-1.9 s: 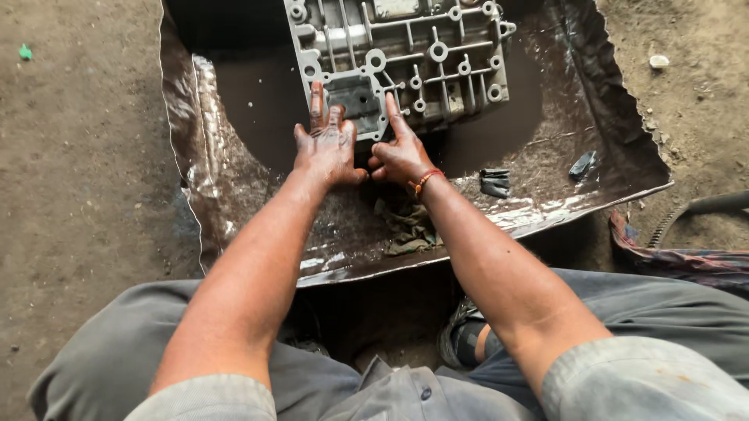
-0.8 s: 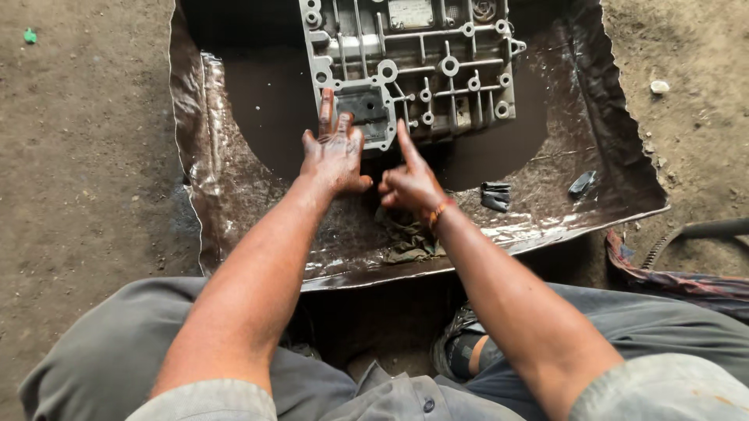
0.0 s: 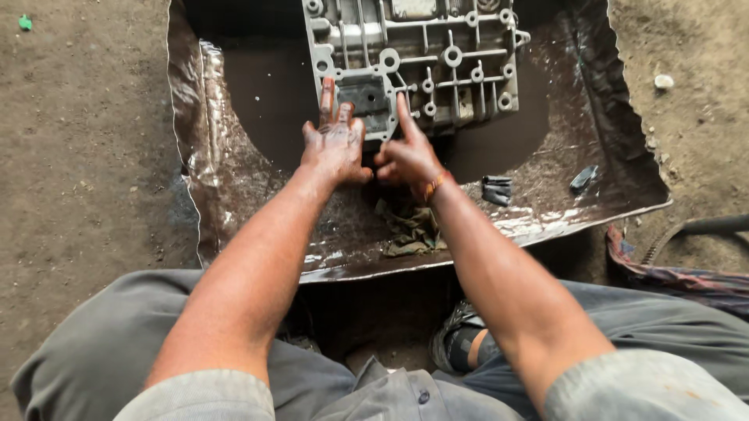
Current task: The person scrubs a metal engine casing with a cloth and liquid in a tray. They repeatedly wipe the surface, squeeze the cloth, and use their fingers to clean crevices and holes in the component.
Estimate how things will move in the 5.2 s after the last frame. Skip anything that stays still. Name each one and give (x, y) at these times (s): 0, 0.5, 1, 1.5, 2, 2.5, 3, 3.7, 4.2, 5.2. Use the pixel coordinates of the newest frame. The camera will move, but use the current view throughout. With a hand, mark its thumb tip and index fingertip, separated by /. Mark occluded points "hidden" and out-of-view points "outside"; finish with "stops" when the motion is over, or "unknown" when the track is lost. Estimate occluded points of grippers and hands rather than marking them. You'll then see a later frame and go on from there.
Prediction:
small dark folded piece of sandpaper: hidden hidden hidden hidden hidden hidden hidden hidden (398, 125) (417, 127)
right hand: (384, 157)/(406, 107) (381, 166)/(402, 113) (383, 160)/(405, 108) (384, 164)/(404, 113) (384, 158)/(404, 108) (385, 158)/(403, 106) (386, 167)/(403, 112) (385, 167)/(404, 108) (396, 132)/(397, 101) (419, 146)/(419, 121)

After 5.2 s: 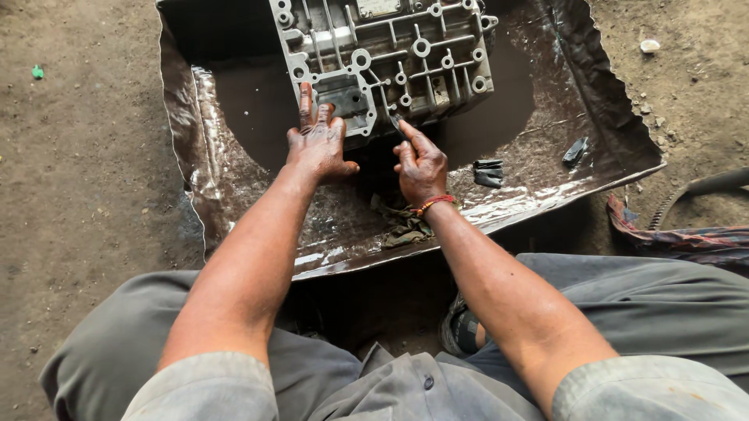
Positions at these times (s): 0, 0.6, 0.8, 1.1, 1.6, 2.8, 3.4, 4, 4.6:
right hand: (403, 142)/(400, 119) (382, 124)/(377, 102) (384, 128)/(378, 107) (382, 126)/(376, 104) (384, 129)/(377, 107) (424, 138)/(413, 91) (426, 143)/(424, 84) (419, 141)/(418, 83) (421, 145)/(411, 87)

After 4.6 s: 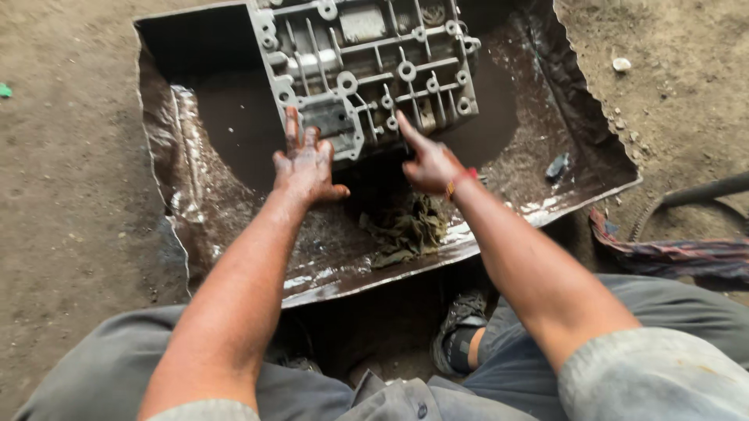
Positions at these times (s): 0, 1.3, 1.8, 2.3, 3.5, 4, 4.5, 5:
small dark folded piece of sandpaper: hidden (436, 128) (452, 120) hidden hidden hidden hidden hidden
right hand: (413, 167)/(402, 110) (450, 135)/(443, 121) (455, 123)/(450, 101) (434, 146)/(452, 100) (439, 117)/(446, 87) (442, 123)/(447, 99) (441, 127)/(446, 99) (442, 124)/(447, 93)

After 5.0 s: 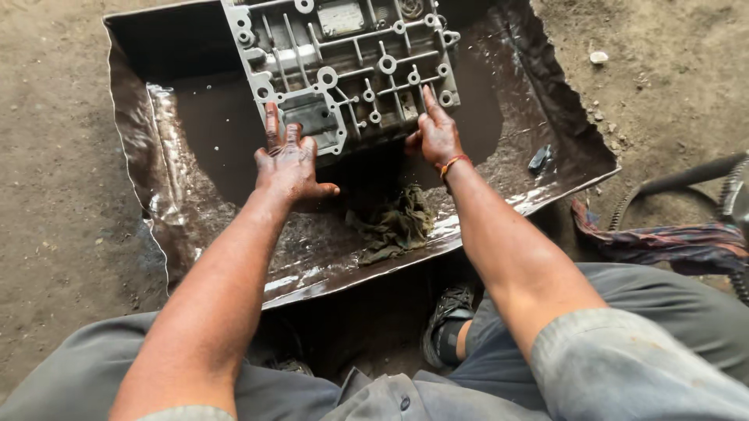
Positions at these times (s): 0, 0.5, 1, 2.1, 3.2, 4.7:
small dark folded piece of sandpaper: hidden (463, 122) hidden hidden (471, 105) (409, 101)
right hand: (422, 123)/(426, 92) (473, 119)/(469, 115) (445, 94)/(445, 92) (447, 92)/(444, 92) (476, 107)/(475, 101) (411, 128)/(409, 108)

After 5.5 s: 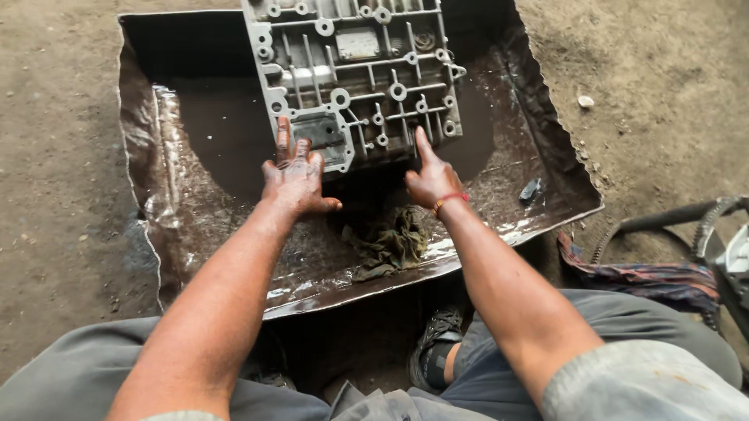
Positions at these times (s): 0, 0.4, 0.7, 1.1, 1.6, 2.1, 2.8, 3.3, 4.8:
small dark folded piece of sandpaper: (417, 124) (418, 129) (426, 139) (453, 133) (408, 118) (408, 128) (407, 141) (391, 138) (389, 133)
right hand: (413, 175)/(422, 123) (420, 146)/(427, 128) (437, 144)/(438, 147) (439, 145)/(449, 136) (412, 118)/(413, 119) (411, 121)/(410, 118) (416, 133)/(414, 130) (397, 140)/(394, 135) (394, 134)/(384, 131)

